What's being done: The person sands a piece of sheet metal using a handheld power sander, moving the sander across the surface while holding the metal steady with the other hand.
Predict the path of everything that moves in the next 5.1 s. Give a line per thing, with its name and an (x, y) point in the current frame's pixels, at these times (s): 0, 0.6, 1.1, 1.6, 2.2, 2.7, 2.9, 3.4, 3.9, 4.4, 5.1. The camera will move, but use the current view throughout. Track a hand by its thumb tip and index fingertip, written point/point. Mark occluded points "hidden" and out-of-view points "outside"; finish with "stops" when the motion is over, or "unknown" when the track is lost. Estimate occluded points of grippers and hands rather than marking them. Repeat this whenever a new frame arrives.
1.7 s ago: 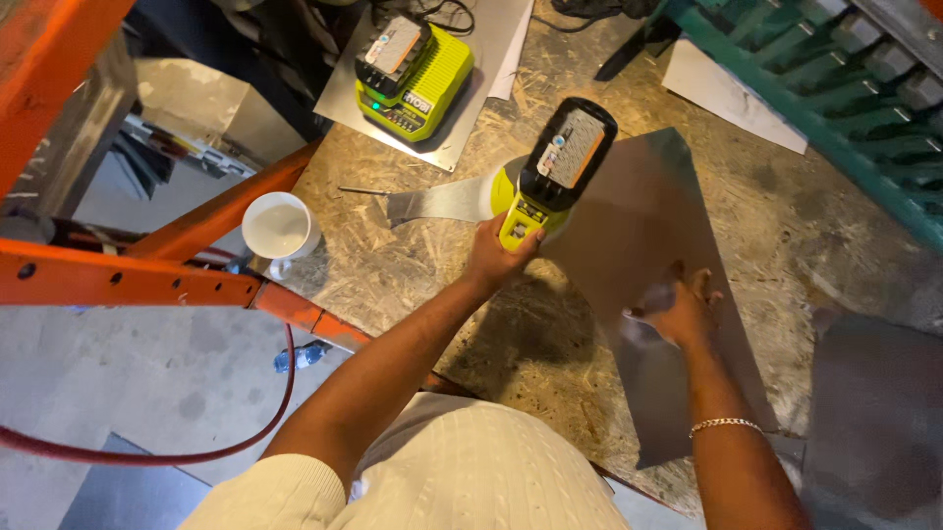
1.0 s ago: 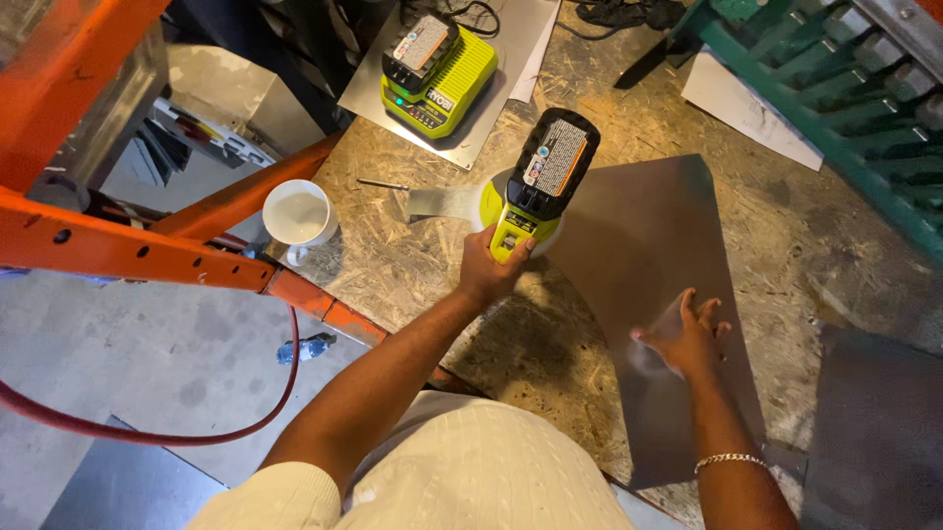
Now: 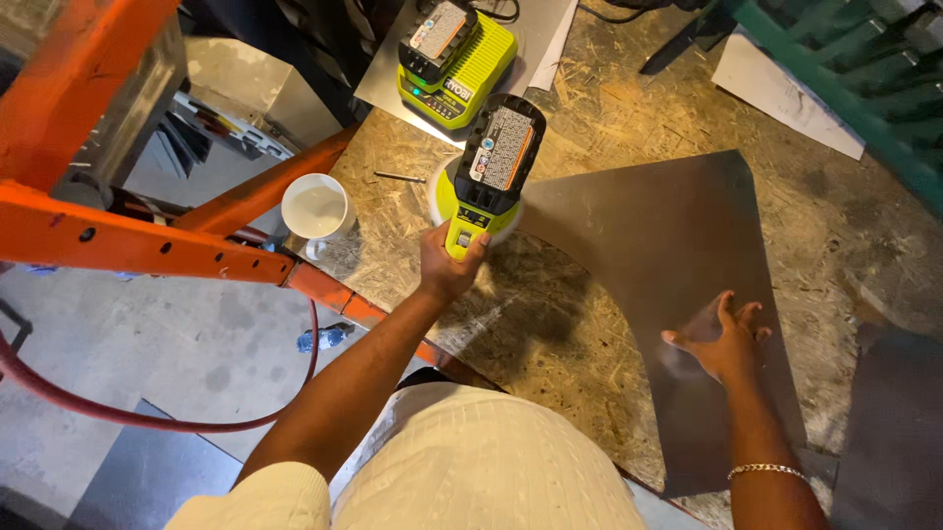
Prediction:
yellow-green cordless power sander with black battery: (486, 177) (490, 175) (484, 171) (532, 174) (585, 186) (511, 184) (484, 176) (514, 169) (581, 172) (629, 159) (588, 171)
left hand: (491, 235)/(476, 248) (493, 233)/(478, 247) (491, 234)/(477, 246) (532, 235)/(518, 245) (573, 246)/(551, 254) (511, 244)/(495, 252) (490, 237)/(477, 248) (516, 227)/(499, 240) (570, 232)/(551, 242) (613, 215)/(589, 226) (573, 221)/(555, 233)
right hand: (662, 337)/(732, 292) (668, 335)/(733, 289) (665, 334)/(734, 286) (664, 334)/(730, 290) (667, 334)/(734, 287) (665, 336)/(734, 290) (664, 333)/(731, 287) (663, 329)/(734, 282) (665, 325)/(733, 278) (669, 326)/(741, 282) (693, 392)/(760, 365)

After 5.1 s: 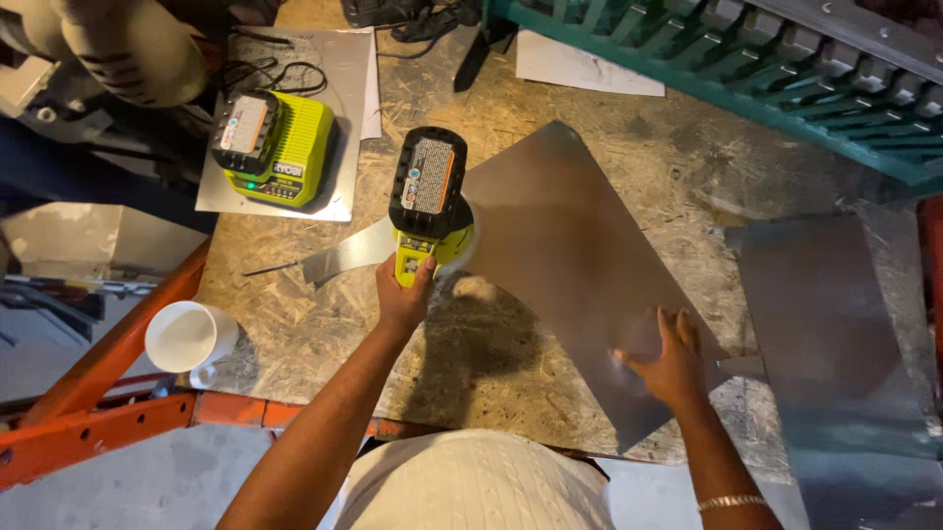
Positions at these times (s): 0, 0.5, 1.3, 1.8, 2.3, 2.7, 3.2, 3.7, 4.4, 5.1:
yellow-green cordless power sander with black battery: (429, 206) (499, 156) (562, 106) (606, 142) (525, 171) (450, 198) (432, 198) (511, 216) (539, 205) (613, 144)
left hand: (434, 256)/(426, 271) (497, 205)/(484, 223) (573, 149)/(553, 165) (602, 187)/(577, 200) (521, 210)/(504, 226) (442, 242)/(434, 257) (431, 240)/(425, 260) (503, 259)/(489, 272) (533, 253)/(520, 271) (615, 184)/(596, 206)
right hand: (619, 356)/(662, 307) (614, 376)/(658, 322) (613, 374)/(656, 322) (614, 373)/(656, 320) (614, 372)/(657, 317) (616, 370)/(659, 317) (613, 367)/(658, 316) (613, 369)/(654, 316) (615, 367)/(656, 315) (646, 383)/(660, 324)

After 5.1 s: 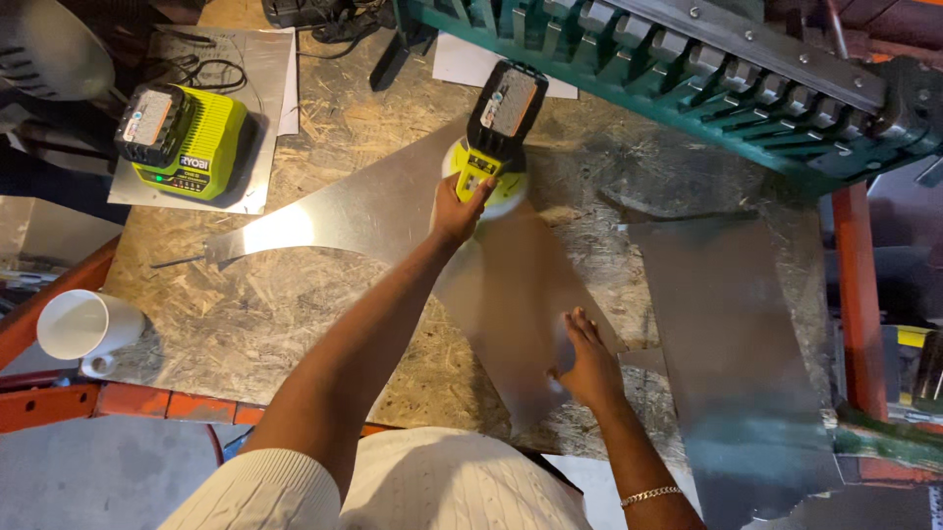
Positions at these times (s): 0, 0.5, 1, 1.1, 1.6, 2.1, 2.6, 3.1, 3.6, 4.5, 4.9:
yellow-green cordless power sander with black battery: (495, 138) (527, 200) (558, 217) (551, 206) (476, 164) (412, 231) (479, 203) (530, 199) (527, 237) (441, 238) (469, 272)
left hand: (499, 176)/(484, 198) (526, 240)/(509, 254) (550, 253)/(533, 263) (547, 241)/(530, 253) (476, 204)/(463, 222) (402, 268)/(393, 289) (473, 245)/(460, 262) (521, 239)/(505, 256) (514, 276)/(497, 284) (433, 284)/(423, 302) (454, 318)/(441, 334)
right hand: (551, 374)/(566, 317) (546, 372)/(566, 320) (544, 374)/(581, 338) (544, 374)/(585, 332) (547, 373)/(588, 330) (549, 374)/(585, 332) (549, 374)/(587, 331) (548, 375)/(587, 330) (550, 373)/(587, 328) (549, 372)/(587, 329) (553, 376)/(590, 342)

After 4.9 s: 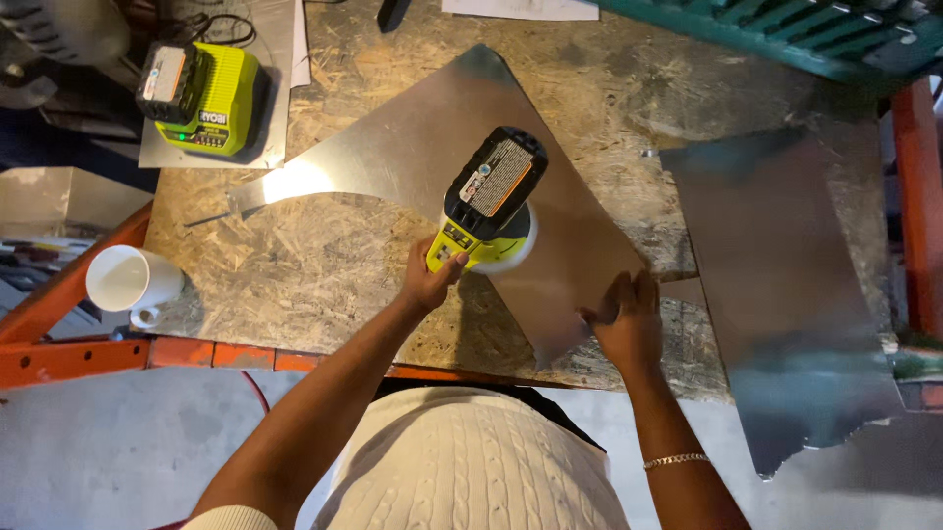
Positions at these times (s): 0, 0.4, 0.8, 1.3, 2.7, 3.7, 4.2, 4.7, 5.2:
yellow-green cordless power sander with black battery: (488, 203) (528, 178) (581, 160) (612, 197) (534, 219) (632, 212) (562, 240) (553, 277) (566, 284)
left hand: (475, 251)/(464, 269) (516, 230)/(502, 247) (568, 210)/(552, 224) (594, 245)/(573, 254) (519, 271)/(510, 287) (613, 259)/(590, 270) (537, 295)/(524, 305) (517, 325)/(507, 336) (531, 338)/(527, 353)
right hand: (581, 314)/(619, 277) (576, 338)/(596, 304) (571, 337)/(596, 301) (568, 340)/(597, 297) (569, 329)/(594, 287) (564, 351)/(582, 320) (601, 340)/(607, 315) (640, 330)/(634, 316) (647, 354)/(647, 337)

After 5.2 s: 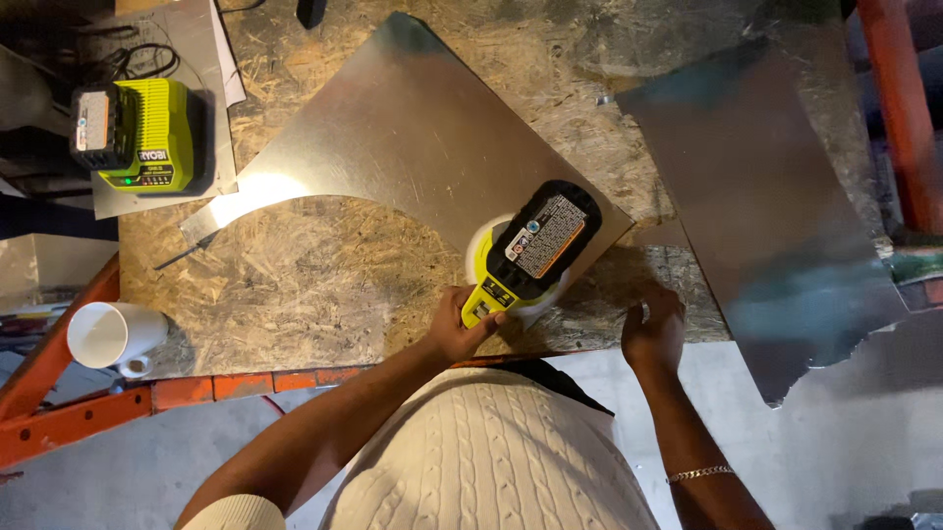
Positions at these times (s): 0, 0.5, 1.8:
yellow-green cordless power sander with black battery: (530, 253) (562, 245) (646, 183)
left hand: (504, 314)/(504, 330) (538, 305)/(524, 320) (606, 221)/(598, 238)

